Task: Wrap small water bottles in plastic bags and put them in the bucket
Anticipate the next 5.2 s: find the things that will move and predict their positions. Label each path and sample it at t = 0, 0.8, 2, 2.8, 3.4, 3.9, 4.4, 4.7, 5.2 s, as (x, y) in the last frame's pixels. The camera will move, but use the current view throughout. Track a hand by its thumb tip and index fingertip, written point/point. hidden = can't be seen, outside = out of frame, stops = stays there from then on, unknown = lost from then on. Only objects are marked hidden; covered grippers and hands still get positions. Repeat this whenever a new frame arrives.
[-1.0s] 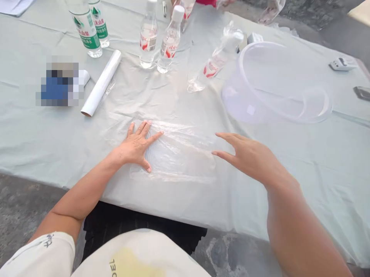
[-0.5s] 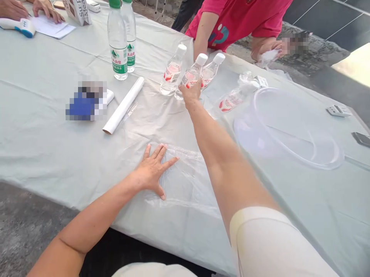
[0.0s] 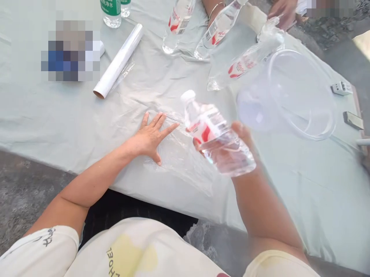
small water bottle with red label: (200, 62) (191, 152) (178, 141) (178, 141) (191, 138) (202, 136) (210, 143) (214, 148) (215, 156)
clear plastic wrap sheet: (185, 158) (185, 158) (190, 148) (196, 148) (197, 142) (204, 142) (210, 143) (210, 148) (210, 156)
left hand: (161, 164)/(177, 124) (160, 165)/(179, 120) (157, 165)/(151, 166) (168, 166)/(167, 169) (213, 183)/(212, 170) (212, 189)/(221, 169) (207, 195)/(221, 180) (217, 204)/(230, 191) (219, 188)/(208, 187)

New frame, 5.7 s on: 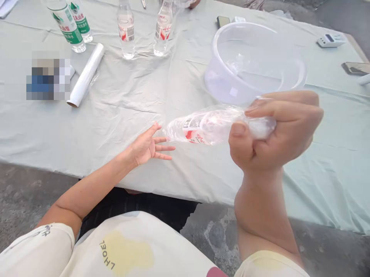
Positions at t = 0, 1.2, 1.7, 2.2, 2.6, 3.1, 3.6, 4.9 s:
small water bottle with red label: (211, 128) (200, 51) outside stops
clear plastic wrap sheet: (208, 128) (197, 55) outside stops
clear plastic wrap sheet: hidden hidden hidden (252, 19) (168, 105) (173, 112) (181, 127) (179, 132)
left hand: (160, 118)/(167, 126) (162, 120)/(162, 105) (158, 118)/(161, 109) (158, 117)/(162, 111) (152, 105)/(161, 106) (147, 113)/(149, 110) (140, 105)/(136, 103) (156, 137)/(158, 122)
right hand: (231, 123)/(233, 114) (203, 13)/(205, 22) outside (259, 27)/(252, 28) (184, 119)/(179, 121) (187, 128)/(183, 130) (205, 127)/(202, 133) (186, 119)/(194, 112)

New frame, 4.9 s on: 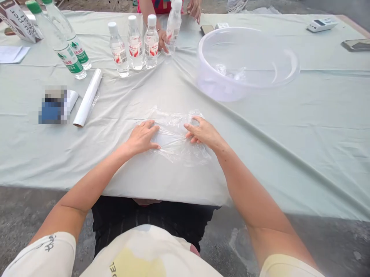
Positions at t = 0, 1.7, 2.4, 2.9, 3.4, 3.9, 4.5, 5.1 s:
small water bottle with red label: (151, 43) hidden (153, 137) (155, 140) (163, 137) (177, 137) (191, 147) (220, 149)
clear plastic wrap sheet: (179, 138) (166, 141) (166, 141) (168, 146) (178, 144) (188, 144) (196, 148) (220, 152)
left hand: (158, 146)/(159, 130) (158, 157)/(153, 122) (141, 148)/(143, 125) (136, 156)/(135, 159) (155, 158)/(157, 161) (193, 170)/(191, 166) (220, 209)/(217, 201) (210, 165)/(214, 157)

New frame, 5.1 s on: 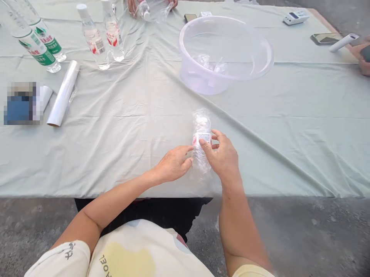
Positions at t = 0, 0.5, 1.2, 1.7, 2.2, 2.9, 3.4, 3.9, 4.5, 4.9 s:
small water bottle with red label: (202, 142) (184, 128) (161, 128) (167, 107) (155, 114) (166, 49) (157, 51) stops
clear plastic wrap sheet: (202, 145) (184, 130) (160, 130) (165, 109) (154, 115) (165, 52) (157, 52) stops
clear plastic wrap sheet: hidden hidden hidden hidden hidden hidden hidden hidden (133, 125) (124, 128)
left hand: (191, 159)/(196, 151) (175, 130)/(177, 131) (137, 131)/(151, 123) (123, 120)/(129, 114) (110, 117)/(127, 114) (128, 121)/(133, 119) (131, 122)/(135, 119) (132, 121)/(135, 118) (135, 126)/(137, 125) (107, 113)/(101, 120)
right hand: (201, 140)/(210, 131) (183, 129)/(192, 119) (165, 95)/(164, 99) (172, 52)/(167, 72) (134, 82)/(145, 94) (151, 5)/(152, 22) unknown

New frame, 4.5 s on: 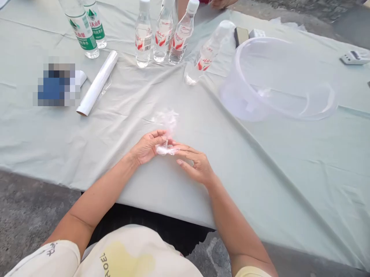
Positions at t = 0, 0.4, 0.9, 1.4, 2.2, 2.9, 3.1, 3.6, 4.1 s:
clear plastic wrap sheet: (166, 135) (157, 136) (180, 154) (183, 149) (175, 155) (179, 147) (176, 146) (172, 147) (177, 148)
left hand: (169, 137)/(169, 135) (142, 115)/(133, 120) (182, 143)/(169, 141) (173, 144)/(167, 144) (169, 138)/(162, 135) (131, 120)/(126, 115) (143, 122)/(143, 120) (164, 158)/(166, 131) (165, 165)/(160, 128)
right hand: (178, 161)/(169, 155) (186, 163)/(179, 163) (167, 159)/(170, 156) (190, 145)/(188, 148) (195, 145)/(192, 146) (212, 144)/(210, 145) (211, 145)/(208, 144) (188, 146)/(186, 137) (210, 160)/(209, 140)

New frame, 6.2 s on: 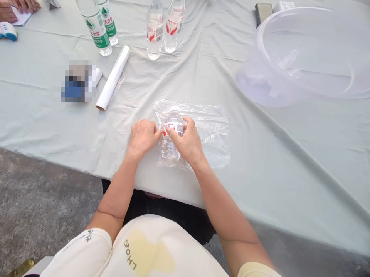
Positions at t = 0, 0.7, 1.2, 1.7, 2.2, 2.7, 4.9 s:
small water bottle with red label: (172, 136) (174, 134) (182, 135) (197, 134) (220, 136) (241, 142) (221, 40)
clear plastic wrap sheet: (194, 135) (199, 135) (203, 140) (214, 141) (226, 133) (249, 144) (218, 43)
left hand: (159, 130)/(154, 135) (167, 134)/(165, 136) (184, 152)/(179, 136) (206, 164)/(206, 153) (243, 186)/(235, 174) (222, 138)/(220, 136) (204, 133)/(208, 120)
right hand: (167, 127)/(179, 122) (175, 135)/(175, 127) (171, 108)/(169, 115) (210, 112)/(197, 113) (219, 128)/(213, 125) (230, 135)/(232, 134) (221, 32)/(232, 28)

